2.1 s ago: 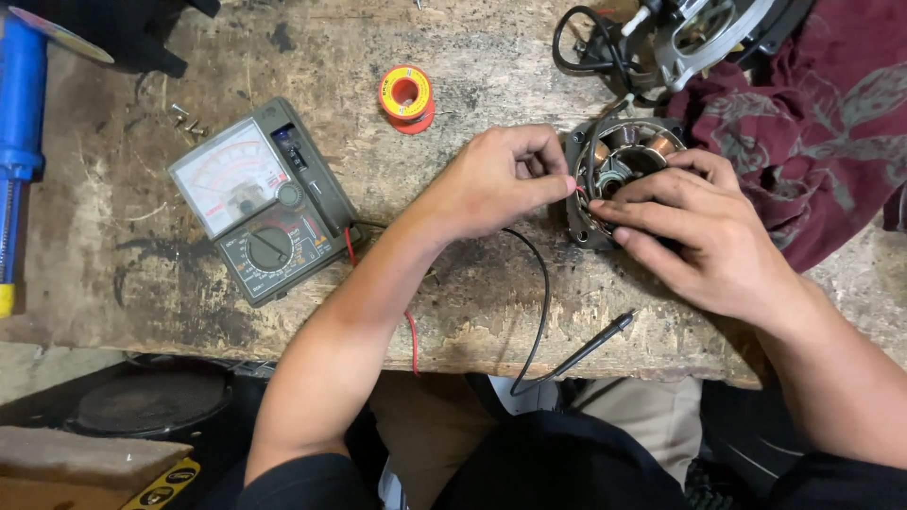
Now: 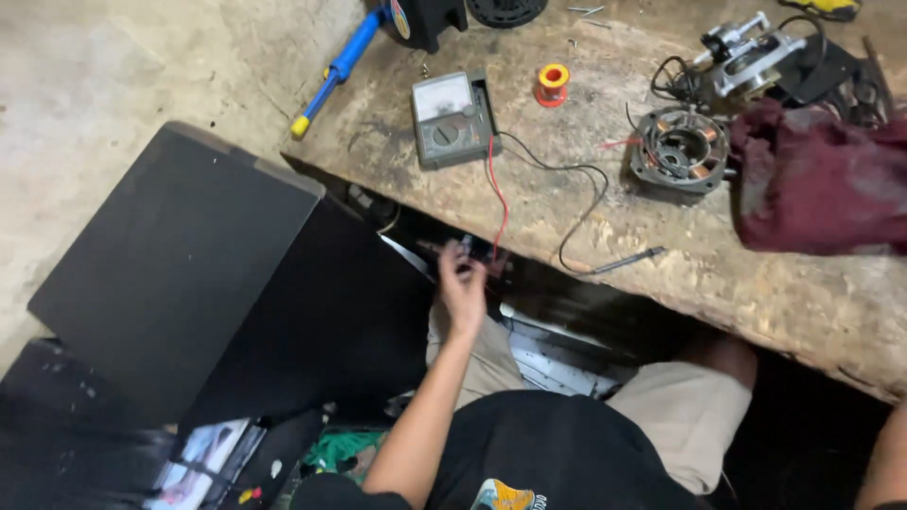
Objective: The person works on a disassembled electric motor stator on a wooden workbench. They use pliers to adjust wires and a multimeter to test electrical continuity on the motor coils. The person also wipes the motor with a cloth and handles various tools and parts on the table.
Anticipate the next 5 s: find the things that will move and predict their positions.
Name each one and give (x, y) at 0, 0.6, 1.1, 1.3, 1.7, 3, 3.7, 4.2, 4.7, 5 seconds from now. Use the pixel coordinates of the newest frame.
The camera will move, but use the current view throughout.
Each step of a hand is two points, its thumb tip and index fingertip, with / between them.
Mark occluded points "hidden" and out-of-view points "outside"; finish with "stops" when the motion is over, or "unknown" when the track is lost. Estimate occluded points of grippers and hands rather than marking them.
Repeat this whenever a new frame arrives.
red multimeter probe with lead: hidden (558, 348) (591, 315) (539, 304) (566, 322) (589, 164) (592, 163) (593, 163) (587, 157) (559, 157)
black multimeter probe with lead: (628, 261) (615, 274) (603, 288) (569, 274) (719, 187) (703, 208) stops
left hand: (481, 265)/(453, 243) (546, 326)/(569, 342) (459, 252)/(511, 241) (569, 299)/(575, 278) (517, 280)/(597, 317) (613, 159)/(618, 151) (616, 158)/(621, 150) (617, 159)/(623, 150) (607, 152)/(612, 142) (576, 145)/(583, 141)
right hand: (822, 238)/(851, 190) (620, 296)/(630, 286) (598, 297)/(586, 299) (558, 282)/(557, 271) (700, 173)/(700, 178) (684, 176)/(683, 181) stops

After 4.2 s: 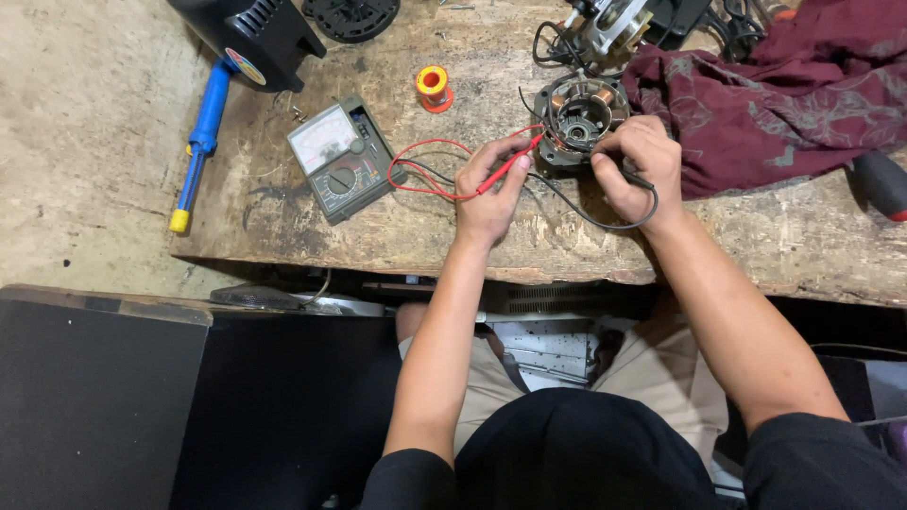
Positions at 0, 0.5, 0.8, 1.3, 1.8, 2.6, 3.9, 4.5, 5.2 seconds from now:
red multimeter probe with lead: (505, 167) (496, 162) (468, 170) (460, 174) (461, 177) (466, 178) (470, 183) (483, 213) (463, 222)
black multimeter probe with lead: (626, 171) (627, 171) (628, 170) (629, 173) (631, 173) (633, 178) (632, 175) (565, 192) (497, 210)
maroon patterned cloth: (775, 103) (775, 103) (775, 103) (775, 103) (775, 103) (775, 103) (775, 103) (775, 103) (849, 81)
left hand: (527, 156)/(529, 144) (514, 150)/(516, 138) (481, 152)/(486, 145) (472, 155)/(480, 153) (473, 155)/(479, 154) (477, 158)/(484, 155) (481, 160)/(488, 156) (495, 173)/(520, 168) (479, 201)/(474, 210)
right hand: (594, 155)/(597, 160) (595, 153)/(598, 161) (595, 153)/(599, 160) (595, 153)/(599, 160) (595, 152)/(598, 159) (598, 156)/(601, 161) (598, 157)/(600, 159) (530, 211)/(515, 179) (904, 74)/(900, 67)

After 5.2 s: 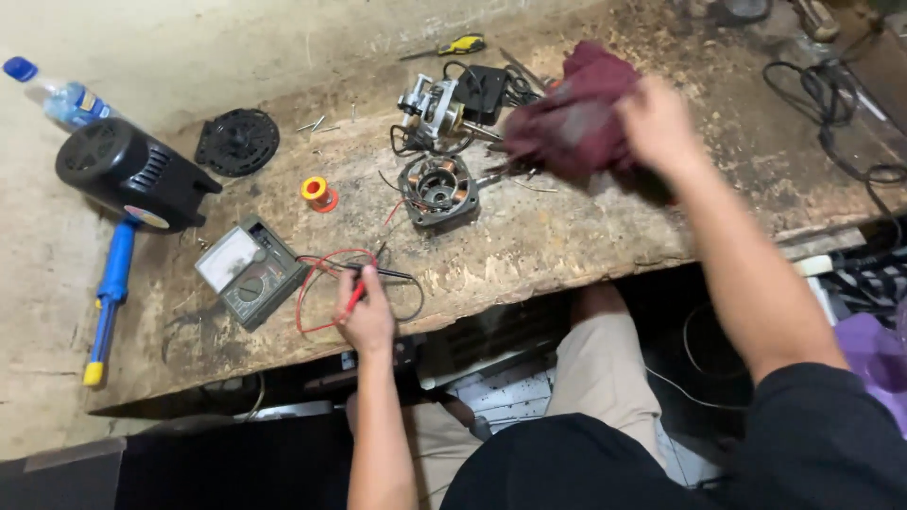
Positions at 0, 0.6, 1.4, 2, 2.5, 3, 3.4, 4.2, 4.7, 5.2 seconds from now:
maroon patterned cloth: (581, 116) (620, 16) stops
small pale wire sleeve: hidden hidden hidden hidden hidden (541, 72) (531, 78) (545, 72) (526, 87) (536, 80)
right hand: (625, 102)/(624, 98) (535, 89)/(550, 70) (517, 170)/(531, 169) (531, 81)/(536, 81) (544, 71)/(538, 81) (545, 73)/(534, 79) (527, 85)/(527, 79) (545, 81)/(535, 79) (524, 92)/(525, 87) (529, 84)/(533, 79)

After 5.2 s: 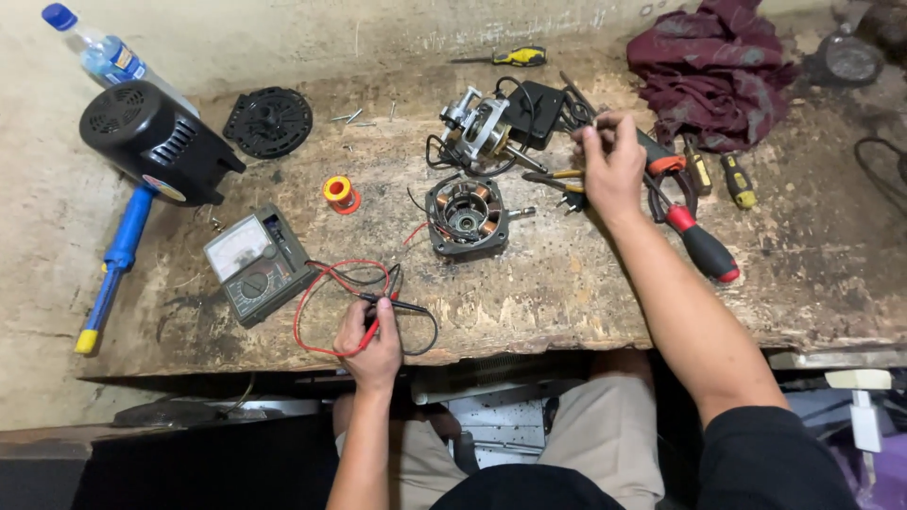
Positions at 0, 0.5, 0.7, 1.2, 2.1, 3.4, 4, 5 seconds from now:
small pale wire sleeve: (595, 126) (604, 121) hidden hidden hidden hidden hidden (530, 169)
left hand: (381, 299)/(378, 306) (381, 300)/(379, 310) (380, 301)/(378, 309) (378, 300)/(376, 307) (377, 302)/(371, 309) (378, 300)/(378, 303) (366, 308)/(369, 307) (522, 315)/(503, 284)
right hand: (587, 129)/(592, 124) (599, 123)/(598, 129) (617, 116)/(611, 131) (611, 123)/(599, 114) (592, 128)/(588, 123) (606, 167)/(608, 164) (597, 182)/(605, 169) (538, 177)/(535, 166)

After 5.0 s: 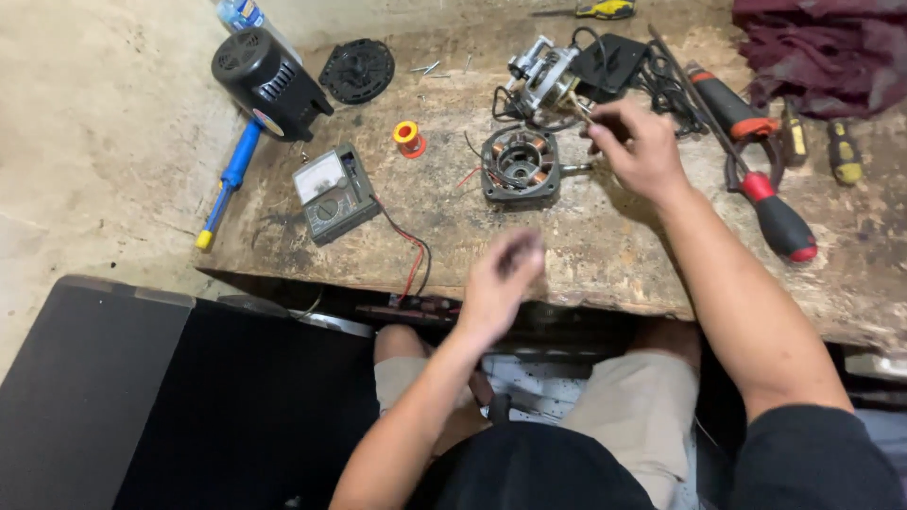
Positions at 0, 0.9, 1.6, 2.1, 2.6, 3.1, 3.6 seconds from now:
small pale wire sleeve: (585, 116) hidden hidden hidden hidden (531, 156) (516, 155)
left hand: (550, 254)/(539, 226) (518, 128)/(516, 98) (502, 158)/(504, 92) (491, 169)/(490, 87) (488, 146)/(479, 129) (503, 163)/(492, 155) (503, 163)/(496, 153)
right hand: (592, 125)/(591, 113) (549, 119)/(545, 116) (523, 191)/(521, 179) (519, 197)/(517, 181) (528, 179)/(527, 173) (544, 160)/(542, 146) (524, 152)/(522, 146)

